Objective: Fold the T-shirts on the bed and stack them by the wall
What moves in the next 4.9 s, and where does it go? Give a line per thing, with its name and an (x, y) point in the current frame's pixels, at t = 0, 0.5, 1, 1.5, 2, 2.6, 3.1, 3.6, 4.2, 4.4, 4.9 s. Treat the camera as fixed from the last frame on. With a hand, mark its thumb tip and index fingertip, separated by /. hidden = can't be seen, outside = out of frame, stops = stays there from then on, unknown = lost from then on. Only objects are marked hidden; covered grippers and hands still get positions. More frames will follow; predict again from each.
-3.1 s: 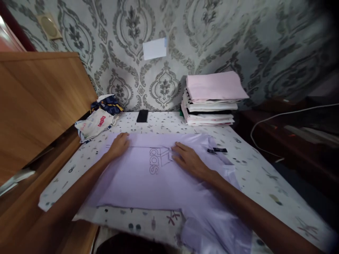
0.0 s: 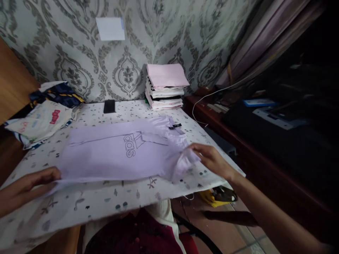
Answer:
lavender T-shirt: (124, 150) (121, 144) (120, 144) (121, 143) (124, 140) (130, 140) (130, 140) (129, 141) (129, 140) (130, 136) (131, 136)
left hand: (54, 181)/(54, 193) (66, 161)/(68, 158) unknown
right hand: (188, 150)/(182, 152) (167, 128)/(166, 127) (163, 129)/(161, 129) (167, 119)/(164, 117) (190, 131)/(183, 133) (189, 141)/(184, 132) (189, 140)/(185, 133) (189, 140)/(185, 133) (193, 138)/(189, 131) (196, 136)/(191, 130) (194, 135)/(190, 137)

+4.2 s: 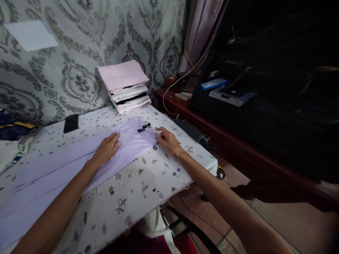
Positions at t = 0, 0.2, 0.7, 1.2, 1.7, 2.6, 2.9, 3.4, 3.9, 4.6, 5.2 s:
lavender T-shirt: (87, 162) (88, 157) (88, 157) (90, 157) (89, 159) (100, 157) (95, 160) (91, 160) (88, 160) (91, 160) (97, 158)
left hand: (120, 142)/(120, 136) (120, 142)/(120, 135) (119, 141)/(119, 135) (119, 133)/(119, 134) (106, 128)/(108, 129) (78, 162)/(83, 158) (10, 194)/(17, 189) (12, 210)/(19, 206) outside/(7, 201) (17, 237)/(23, 220) (11, 191)/(6, 197)
right hand: (159, 138)/(154, 130) (161, 135)/(156, 129) (158, 134)/(156, 138) (155, 135)/(157, 143) (156, 139)/(156, 141) (108, 142)/(107, 137) (106, 142)/(103, 138) (64, 183)/(63, 181) (61, 185)/(57, 187) (39, 210)/(35, 203) (9, 209)/(15, 189)

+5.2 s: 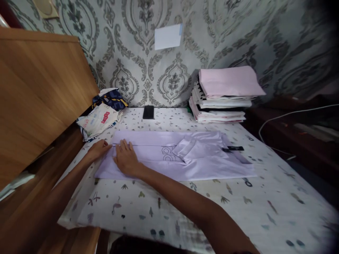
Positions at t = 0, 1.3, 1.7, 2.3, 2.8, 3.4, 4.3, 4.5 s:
lavender T-shirt: (169, 154) (197, 158) (199, 159) (194, 157) (196, 159) (188, 157) (182, 155) (182, 156)
left hand: (112, 145)/(108, 147) (174, 134)/(171, 136) (177, 143)/(170, 142) (178, 154)/(171, 150) (186, 157)/(178, 153) (148, 175)/(149, 179) (153, 136)/(152, 131) (151, 130)/(151, 128)

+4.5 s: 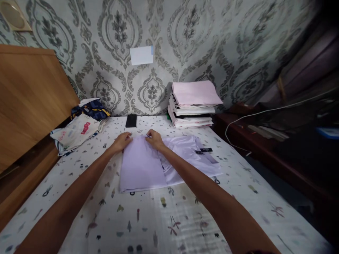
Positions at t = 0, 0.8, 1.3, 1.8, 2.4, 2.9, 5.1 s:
lavender T-shirt: (162, 161) (160, 161) (160, 161) (161, 162) (163, 161) (161, 164) (178, 162)
left hand: (131, 139)/(132, 136) (131, 140)/(132, 138) (123, 189)/(121, 189) (114, 192)/(117, 197) (148, 169)/(146, 155) (139, 155)/(138, 146) (184, 157)/(180, 146)
right hand: (147, 138)/(146, 136) (149, 137)/(149, 133) (148, 186)/(148, 182) (163, 186)/(160, 192) (143, 150)/(142, 144) (143, 145)/(144, 139) unknown

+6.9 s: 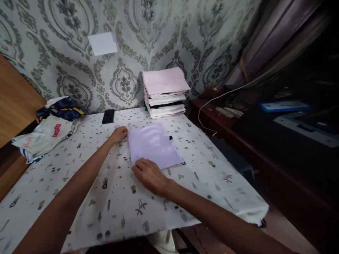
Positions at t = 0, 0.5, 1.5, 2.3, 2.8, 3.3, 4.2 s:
lavender T-shirt: (153, 147) (151, 148) (150, 149) (152, 152) (142, 153) (151, 140) (167, 75)
left hand: (127, 133)/(128, 135) (124, 131)/(127, 132) (150, 166)/(149, 153) (134, 154)/(131, 155) (115, 146)/(117, 146) (132, 137)/(130, 130) (148, 79)/(146, 75)
right hand: (136, 174)/(134, 175) (136, 174)/(136, 180) (148, 133)/(147, 129) (147, 133)/(149, 127) (159, 137)/(161, 135) (169, 127)/(166, 127) (185, 78)/(186, 74)

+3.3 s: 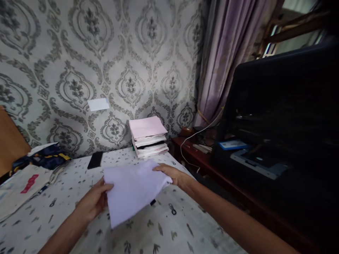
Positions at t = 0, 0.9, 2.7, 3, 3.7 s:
lavender T-shirt: (135, 188) (147, 125) (140, 127) stops
white T-shirt with red print: (20, 189) hidden (27, 178) (21, 182) (52, 207)
left hand: (116, 185)/(115, 176) (134, 126)/(132, 122) (45, 177)/(45, 175) (31, 192)/(32, 193) (89, 208)/(85, 218)
right hand: (152, 170)/(150, 170) (162, 125)/(163, 122) unknown

